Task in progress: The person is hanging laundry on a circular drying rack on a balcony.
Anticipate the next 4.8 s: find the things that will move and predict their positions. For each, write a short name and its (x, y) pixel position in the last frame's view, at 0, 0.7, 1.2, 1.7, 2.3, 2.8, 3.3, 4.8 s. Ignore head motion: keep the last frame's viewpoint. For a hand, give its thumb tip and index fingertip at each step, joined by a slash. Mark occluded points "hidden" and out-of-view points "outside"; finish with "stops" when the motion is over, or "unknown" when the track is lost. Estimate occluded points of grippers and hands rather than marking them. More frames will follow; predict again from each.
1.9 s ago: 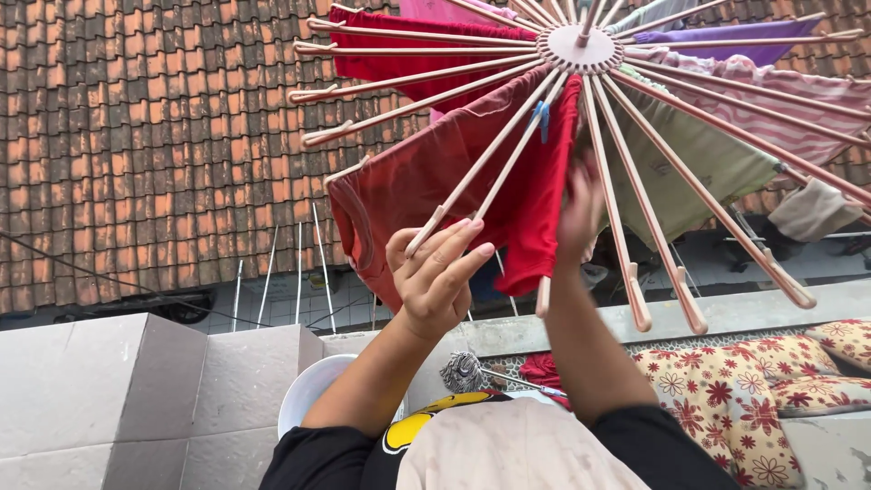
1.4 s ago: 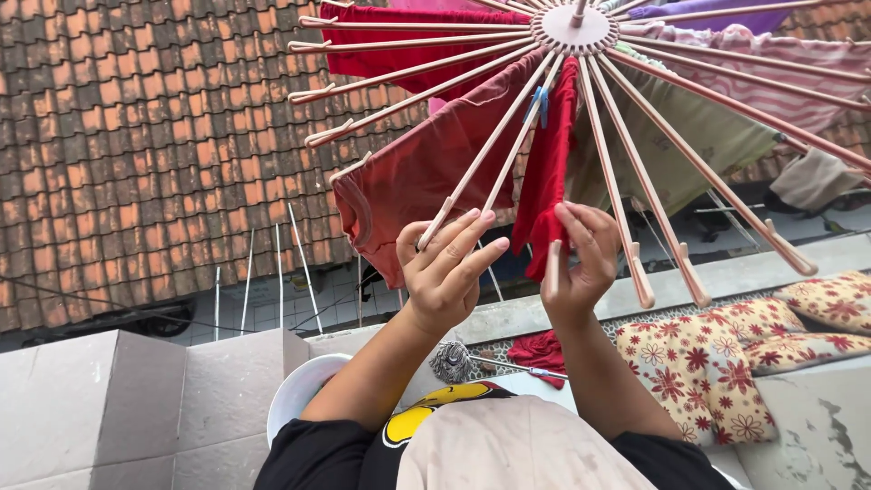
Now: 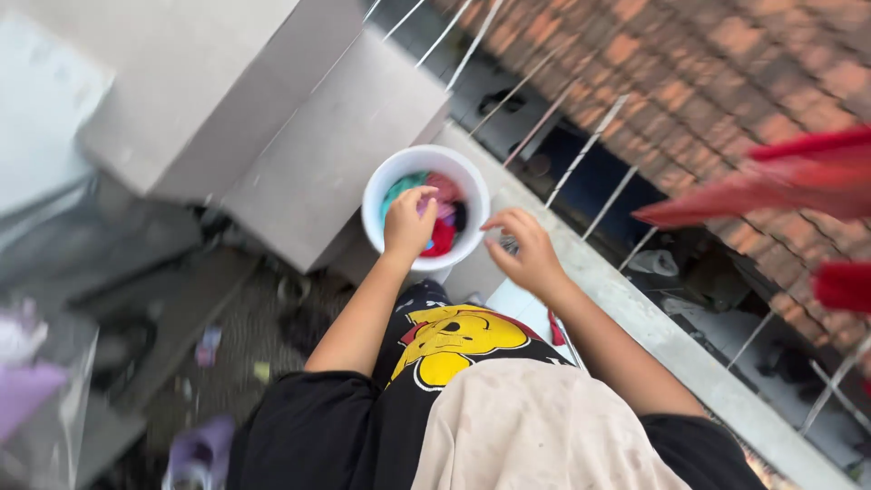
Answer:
mint green garment: (406, 188) (406, 188) (427, 159) (422, 168) (434, 151) (440, 129) (500, 138) (569, 168)
left hand: (436, 203)/(438, 194) (406, 187)/(409, 171) (406, 190)/(409, 173) (402, 192)/(404, 178) (432, 169)/(437, 162) (474, 130)/(475, 111) (470, 115)/(480, 115) (535, 126)/(541, 122)
right hand: (490, 243)/(487, 231) (439, 220)/(430, 194) (425, 196)/(420, 181) (439, 194)/(439, 186) (440, 203)/(430, 195) (478, 174)/(474, 161) (516, 118)/(547, 87) (607, 154)/(589, 143)

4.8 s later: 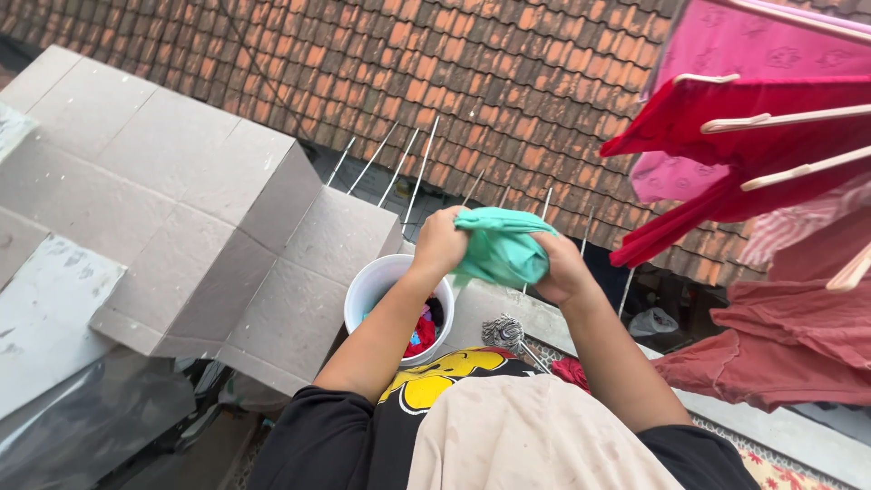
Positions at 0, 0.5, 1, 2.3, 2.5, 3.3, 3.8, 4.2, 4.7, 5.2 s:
mint green garment: (502, 248) (530, 249) (534, 258) (551, 279) (558, 270) (560, 272) (559, 281) (570, 286) (554, 277) (535, 295)
left hand: (472, 225)/(476, 222) (526, 245)/(531, 226) (534, 238)/(548, 237) (548, 255)/(565, 238) (564, 251)/(579, 231) (551, 236)/(556, 220) (545, 281)/(571, 242) (508, 228)/(513, 229) (562, 292)/(571, 270) (535, 257)/(541, 238)
right hand: (529, 229)/(514, 226) (555, 233)/(547, 225) (554, 262)/(552, 250) (596, 282)/(573, 246) (581, 280)/(605, 237) (667, 322)/(688, 301) (597, 291)/(596, 272) (643, 286)/(649, 276) (565, 286)/(571, 258) (558, 285)/(563, 272)

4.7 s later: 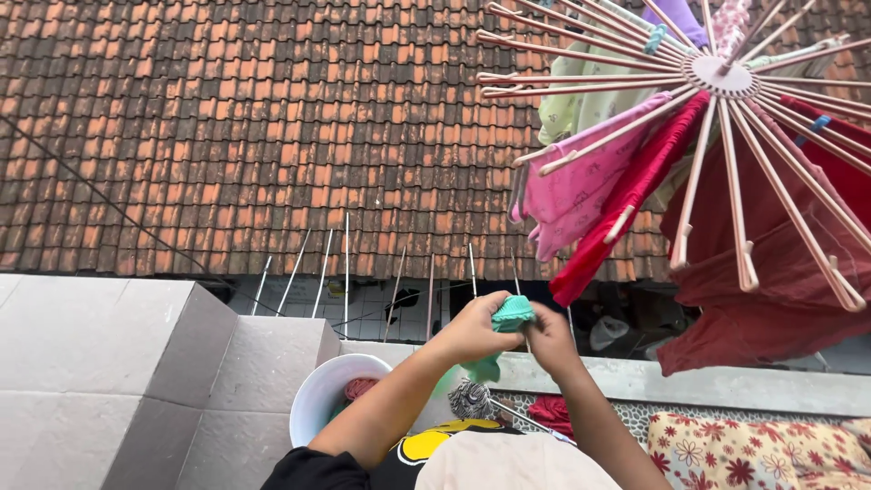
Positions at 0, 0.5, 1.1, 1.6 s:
mint green garment: (506, 324) (495, 346) stops
left hand: (516, 337)/(517, 313) (482, 311)/(483, 291) (485, 307)/(492, 303) (484, 321)/(490, 309)

